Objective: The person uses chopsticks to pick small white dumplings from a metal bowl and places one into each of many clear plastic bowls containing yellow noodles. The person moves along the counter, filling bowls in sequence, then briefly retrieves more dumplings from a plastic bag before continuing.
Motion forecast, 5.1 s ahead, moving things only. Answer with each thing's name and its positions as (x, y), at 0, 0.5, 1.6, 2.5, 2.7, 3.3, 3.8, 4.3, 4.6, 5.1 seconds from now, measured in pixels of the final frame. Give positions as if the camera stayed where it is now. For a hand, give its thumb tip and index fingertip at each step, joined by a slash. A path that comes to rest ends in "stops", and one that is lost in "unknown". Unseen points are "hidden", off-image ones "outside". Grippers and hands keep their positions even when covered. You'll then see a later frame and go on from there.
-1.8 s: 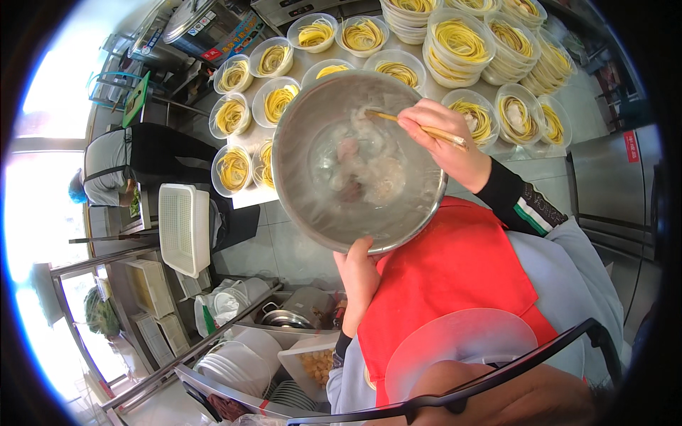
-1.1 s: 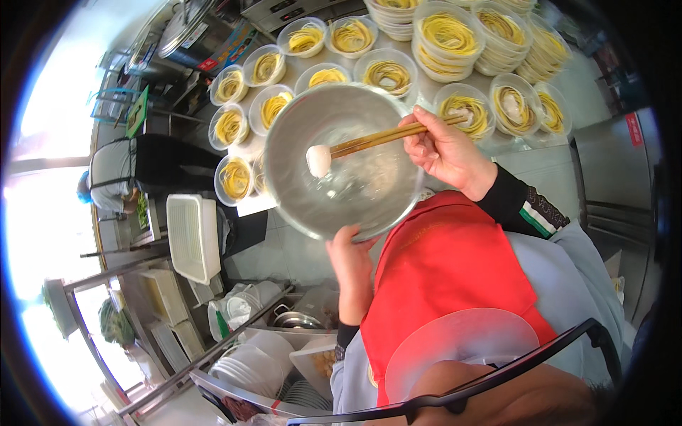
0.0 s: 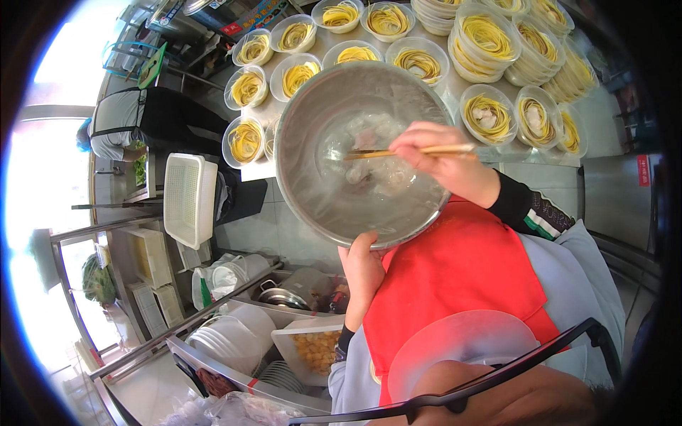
large metal bowl: (364, 155) (393, 148) (366, 142) (338, 341) (335, 344) (311, 297) (339, 202) (401, 145) (437, 140) (402, 132)
pair of wooden chopsticks: (410, 152) (412, 142) (476, 123) outside outside (337, 283) (374, 192) (455, 143) (464, 127) (510, 126)
pinkish-white dumpling: (364, 142) hidden (414, 132) outside outside hidden hidden hidden hidden hidden
clump of pale dumpling pieces: (392, 174) hidden (400, 166) hidden hidden (330, 287) (369, 210) (416, 165) (424, 152) (430, 147)
left hand: (374, 236)/(373, 221) (388, 225)/(378, 201) (376, 229)/(380, 223) (394, 339)/(380, 334) (393, 341)/(379, 336) (364, 322)/(360, 313) (362, 266)/(354, 248) (390, 217)/(381, 194) (407, 204)/(399, 174) (384, 204)/(388, 193)
right hand: (404, 154)/(402, 149) (416, 130)/(404, 140) (499, 105)/(489, 117) outside outside (331, 294)/(335, 290) (365, 193)/(365, 193) (455, 136)/(444, 137) (475, 119)/(459, 123) (539, 129)/(523, 129)

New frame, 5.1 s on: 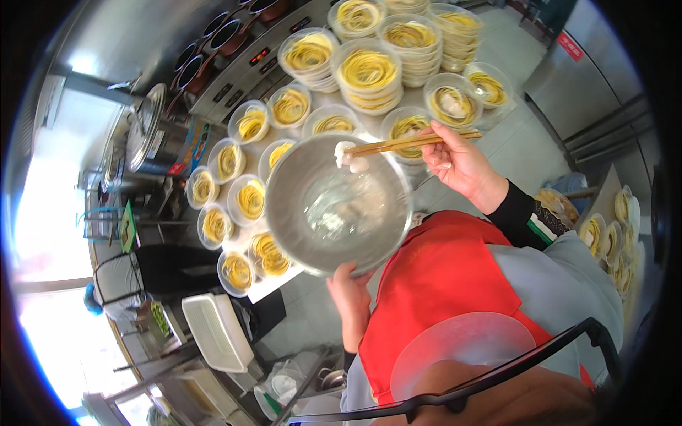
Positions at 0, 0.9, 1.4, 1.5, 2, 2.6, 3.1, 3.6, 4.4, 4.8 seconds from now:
large metal bowl: (338, 204) (326, 218) (341, 202) (343, 200) (353, 200) (356, 198) (360, 181) (344, 176) (307, 327) (319, 403)
pair of wooden chopsticks: (411, 143) (420, 182) (420, 168) (422, 176) (392, 174) (405, 190) (501, 62) outside (284, 284) (306, 391)
small white dumpling: (350, 157) (416, 137) (416, 137) (416, 137) (416, 137) (416, 137) (416, 137) (416, 137) hidden hidden
clump of pale dumpling pieces: (368, 200) (351, 219) (367, 196) (366, 191) (376, 207) (376, 200) (390, 177) (374, 170) (319, 310) (330, 389)
left hand: (357, 269)/(355, 259) (345, 281)/(332, 262) (359, 272)/(351, 252) (362, 271)/(353, 251) (375, 271)/(364, 258) (372, 269)/(360, 255) (369, 255)/(360, 236) (354, 246)/(350, 233) (364, 351)/(347, 347) (375, 406)/(365, 402)
right hand: (437, 123)/(423, 135) (416, 179)/(409, 189) (409, 173)/(407, 171) (409, 176)/(408, 177) (384, 175)/(383, 177) (398, 192)/(397, 193) (518, 55)/(487, 57) outside (285, 292)/(284, 291) (309, 400)/(309, 397)

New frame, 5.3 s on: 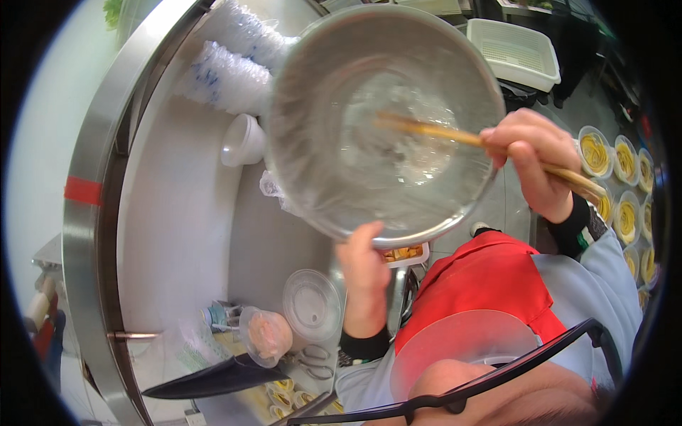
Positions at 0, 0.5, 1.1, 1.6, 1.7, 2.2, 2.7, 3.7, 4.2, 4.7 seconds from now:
large metal bowl: (384, 126) (223, 168) (206, 133) (241, 150) (243, 151) (257, 125) (250, 121) (254, 119) (233, 128) (209, 172)
pair of wooden chopsticks: (490, 144) (368, 81) (279, 74) (283, 70) (298, 66) (304, 120) (313, 110) (319, 111) (354, 132) (347, 163)
clump of pale dumpling pieces: (423, 154) (269, 166) (246, 140) (264, 168) (267, 169) (295, 147) (310, 140) stops
clear plastic bag with red print: (275, 187) (275, 187) (304, 148) (320, 139) (313, 136) stops
left hand: (369, 227)/(370, 222) (239, 248)/(241, 231) (223, 189)/(223, 185) (247, 211)/(221, 205) (249, 212)/(223, 205) (250, 184)/(212, 171) (243, 186)/(202, 171) (244, 191)/(204, 174) (236, 206)/(193, 196) (239, 226)/(232, 222)
right hand: (519, 148)/(497, 138) (355, 76)/(357, 87) (264, 79)/(275, 88) (272, 72)/(283, 79) (284, 64)/(294, 70) (296, 127)/(299, 127) (299, 110)/(305, 111) (317, 116)/(314, 113) (345, 131)/(345, 132) (365, 181)/(347, 162)

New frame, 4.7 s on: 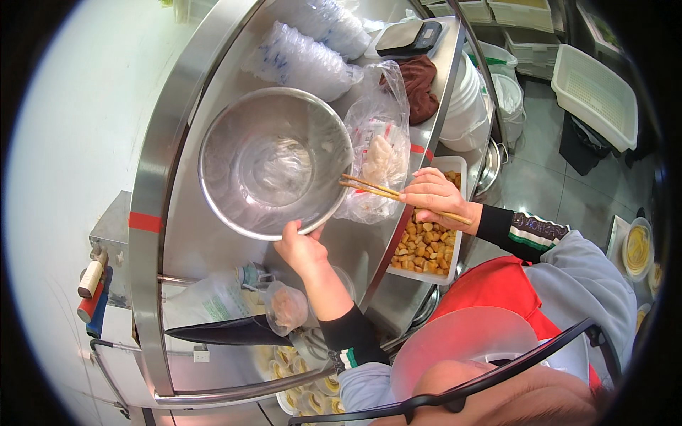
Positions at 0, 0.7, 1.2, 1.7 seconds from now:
large metal bowl: (276, 164) (268, 175) (388, 111) (626, 261)
pair of wooden chopsticks: (405, 198) (408, 171) (572, 206) hidden
left hand: (296, 221)/(289, 212) (296, 233)/(290, 220) (392, 205)/(396, 187) (585, 276)/(589, 267)
right hand: (416, 219)/(405, 197) (404, 172)/(401, 166) (581, 214)/(574, 202) unknown

